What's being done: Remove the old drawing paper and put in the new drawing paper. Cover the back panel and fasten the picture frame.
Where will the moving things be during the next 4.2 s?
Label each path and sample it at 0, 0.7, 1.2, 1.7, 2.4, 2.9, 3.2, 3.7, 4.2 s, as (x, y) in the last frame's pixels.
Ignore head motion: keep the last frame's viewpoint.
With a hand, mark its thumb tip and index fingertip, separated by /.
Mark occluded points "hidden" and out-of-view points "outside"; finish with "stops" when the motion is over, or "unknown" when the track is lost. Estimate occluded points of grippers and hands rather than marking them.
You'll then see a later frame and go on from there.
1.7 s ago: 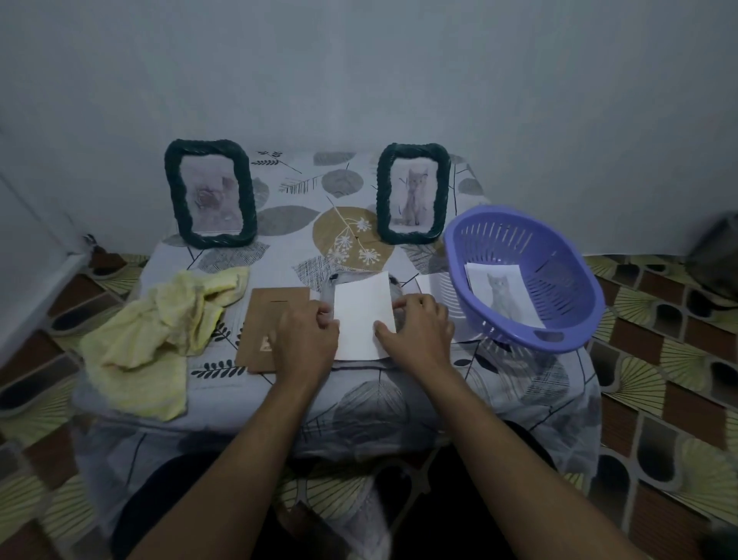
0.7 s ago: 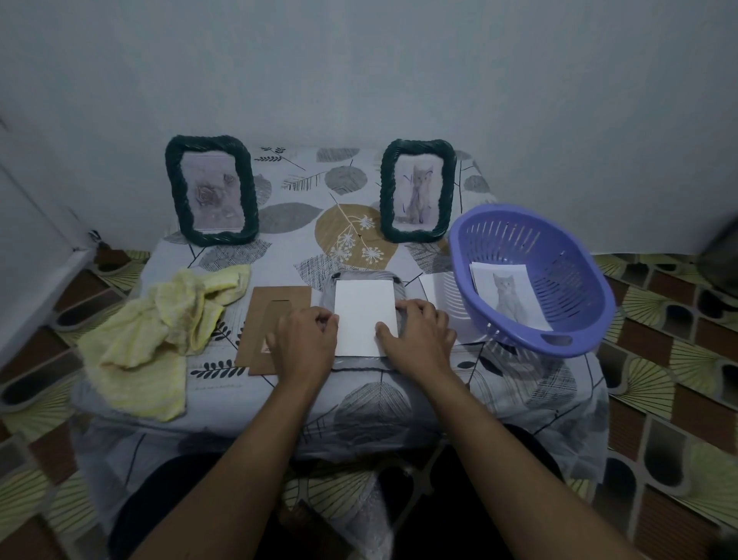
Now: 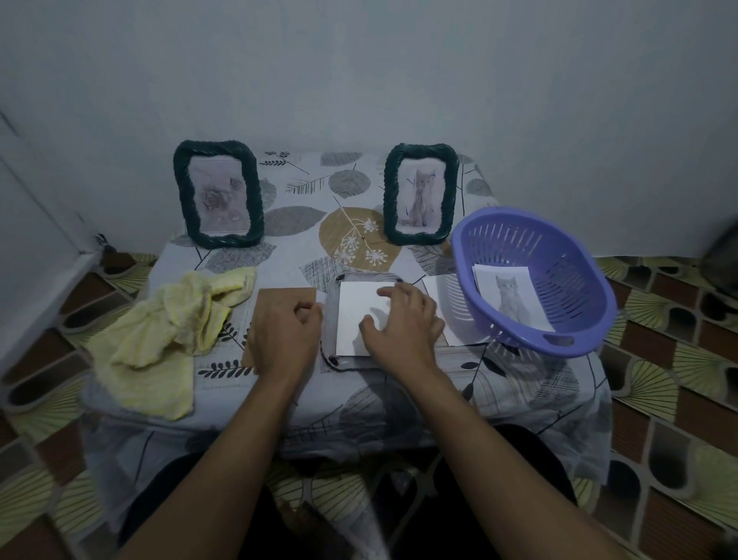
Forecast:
brown cardboard back panel: (277, 307) (267, 333) (288, 296) (367, 301) (373, 312) (373, 318) (374, 322) (372, 323) (363, 322)
left hand: (313, 304)/(314, 310) (261, 327)/(257, 341) (262, 294)/(265, 292) (343, 304)/(333, 300) (350, 313)/(338, 307) (352, 320)/(341, 318) (352, 323)/(342, 319) (356, 325)/(343, 332) (351, 331)/(337, 328)
right hand: (368, 315)/(379, 289) (287, 320)/(285, 318) (331, 301)/(331, 275) (389, 298)/(392, 287) (398, 309)/(398, 300) (400, 314)/(399, 315) (400, 317)/(400, 314) (394, 311)/(398, 289) (365, 319)/(372, 290)

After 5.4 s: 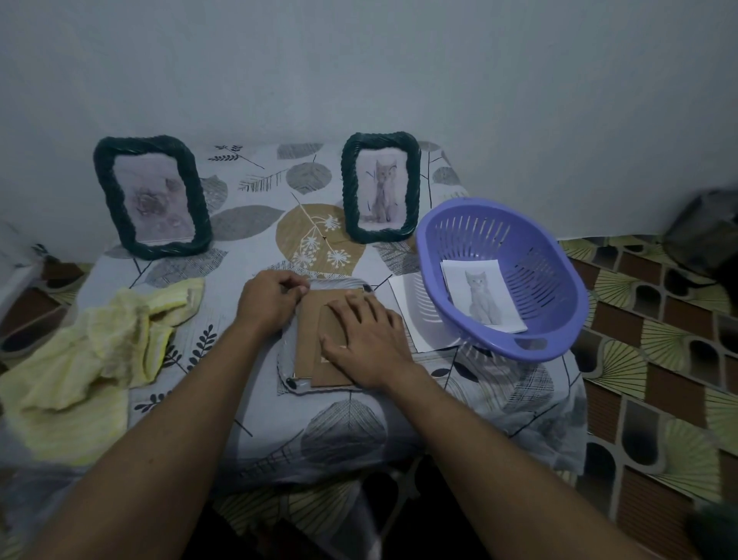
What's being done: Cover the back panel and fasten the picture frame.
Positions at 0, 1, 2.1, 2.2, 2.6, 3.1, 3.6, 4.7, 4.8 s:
left hand: (305, 287)/(305, 284) (313, 352)/(280, 306) (318, 355)/(281, 306) (318, 354)/(281, 306) (318, 355)/(281, 306) (318, 355)/(282, 306) (319, 355)/(282, 306) (305, 384)/(310, 344) (306, 383)/(308, 350)
right hand: (325, 334)/(333, 299) (325, 331)/(332, 300) (359, 285)/(365, 287) (355, 290)/(365, 286) (352, 290)/(367, 285) (352, 290)/(364, 292) (356, 299)/(366, 287) (343, 322)/(344, 302) (343, 323)/(343, 303)

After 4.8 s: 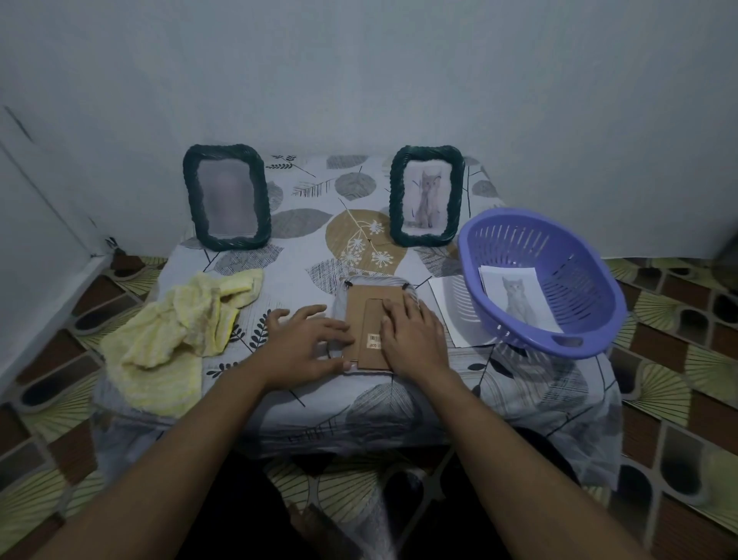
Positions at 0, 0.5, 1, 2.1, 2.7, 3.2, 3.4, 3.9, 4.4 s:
brown cardboard back panel: (372, 327) (372, 327) (372, 327) (372, 327) (372, 327) (372, 327) (372, 327) (369, 324) (336, 302)
pinkish-gray picture frame: (375, 327) (375, 327) (375, 327) (375, 327) (375, 327) (375, 327) (375, 327) (370, 324) (339, 298)
left hand: (355, 363)/(355, 336) (356, 351)/(351, 342) (350, 324)/(330, 299) (362, 335)/(334, 302) (362, 335)/(334, 304) (363, 335)/(335, 304) (363, 335)/(335, 304) (340, 326)/(341, 318) (323, 270)/(327, 256)
right hand: (387, 314)/(387, 298) (387, 314)/(387, 298) (386, 314)/(386, 297) (402, 353)/(416, 349) (406, 355)/(417, 347) (405, 350)/(404, 330) (393, 348)/(400, 338) (374, 339)/(378, 312) (347, 303)/(341, 298)

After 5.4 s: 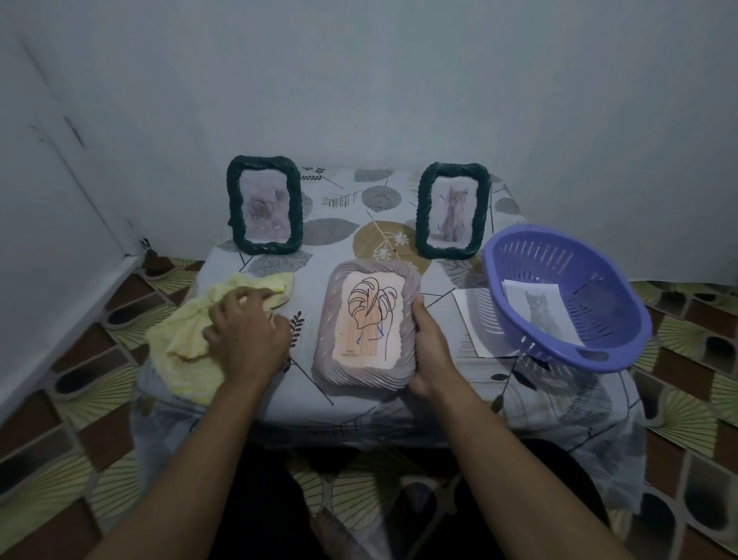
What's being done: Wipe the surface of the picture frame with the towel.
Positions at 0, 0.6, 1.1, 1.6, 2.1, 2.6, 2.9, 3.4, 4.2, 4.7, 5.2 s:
drawing paper with leaf print and white back: (370, 320) (335, 316) (366, 263) (352, 275) (368, 273) (385, 270) (385, 336) (375, 314) (408, 274) (388, 307) (383, 335)
pinkish-gray picture frame: (368, 324) (335, 318) (365, 299) (358, 311) (374, 314) (388, 291) (378, 304) (370, 311) (403, 287) (386, 311) (377, 328)
yellow striped towel: (208, 333) (226, 323) (301, 299) (292, 308) (316, 310) (334, 326) (331, 294) (340, 264) (354, 325) (325, 305) (340, 297)
left hand: (277, 320)/(266, 298) (229, 279)/(234, 295) (353, 317)/(357, 319) (341, 324)/(324, 277) (363, 318)/(359, 268) (375, 339)/(375, 296) (385, 289)/(348, 235) (351, 273)/(318, 230) (379, 326)/(367, 271) (347, 310)/(317, 270) (361, 305)/(351, 262)
right hand: (414, 299)/(380, 300) (377, 291)/(345, 290) (394, 275)/(342, 282) (376, 280)/(334, 285) (394, 279)/(365, 285) (421, 261)/(389, 266) (402, 266)/(372, 272) (408, 264)/(381, 272) (450, 264)/(417, 270) (432, 286)/(396, 288) (415, 296)/(380, 302)

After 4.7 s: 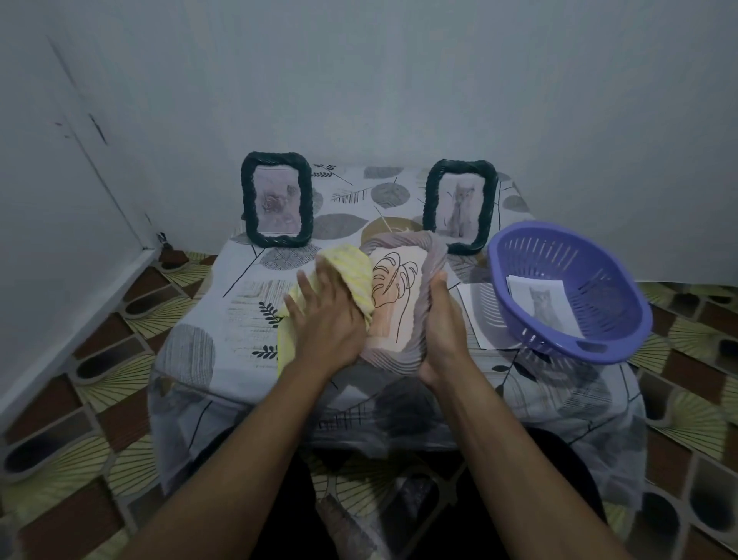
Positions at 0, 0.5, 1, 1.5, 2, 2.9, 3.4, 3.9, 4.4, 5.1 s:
drawing paper with leaf print and white back: (392, 298) (386, 324) (390, 331) (394, 338) (398, 345) (391, 331) (386, 322) (367, 317) (393, 309) (420, 300)
pinkish-gray picture frame: (390, 301) (381, 317) (422, 273) (416, 309) (400, 340) (410, 328) (382, 317) (367, 318) (406, 317) (408, 297)
yellow striped towel: (332, 294) (345, 286) (380, 301) (360, 297) (366, 281) (341, 300) (322, 298) (314, 280) (334, 299) (347, 286)
left hand: (353, 300)/(325, 261) (366, 295)/(357, 254) (415, 359)/(426, 317) (418, 327)/(413, 270) (382, 283)/(372, 267) (396, 295)/(386, 260) (352, 255)/(353, 242) (310, 252)/(316, 247) (384, 304)/(372, 259) (378, 298)/(371, 263)
right hand: (435, 277)/(400, 280) (418, 287)/(384, 292) (443, 268)/(411, 271) (426, 271)/(396, 279) (420, 277)/(398, 297) (430, 270)/(393, 279) (419, 266)/(386, 282) (413, 267)/(389, 303) (434, 264)/(399, 278) (476, 288)/(441, 284)

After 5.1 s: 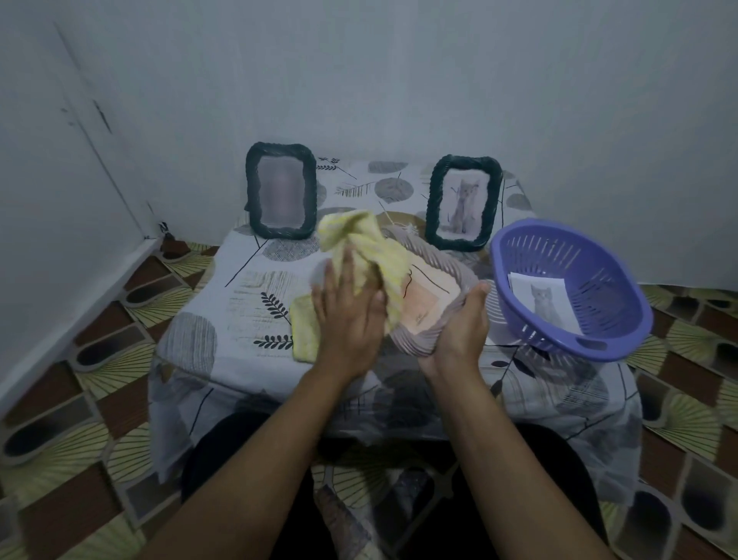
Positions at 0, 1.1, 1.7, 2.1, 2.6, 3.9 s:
drawing paper with leaf print and white back: (422, 293) hidden hidden (384, 307) stops
pinkish-gray picture frame: (409, 290) (380, 317) (384, 319) (381, 307) (380, 304) (387, 307)
yellow striped towel: (349, 277) (326, 286) (327, 291) (324, 284) (343, 241) (316, 287)
left hand: (380, 289)/(374, 255) (374, 277)/(363, 244) (395, 275)/(375, 233) (376, 269)/(355, 235) (374, 257)/(371, 237) (340, 262)/(347, 252)
right hand: (478, 282)/(443, 278) (395, 269)/(380, 256) (396, 272)/(383, 271) (416, 263)/(398, 265) (423, 262)/(403, 264) (430, 265)/(401, 278)

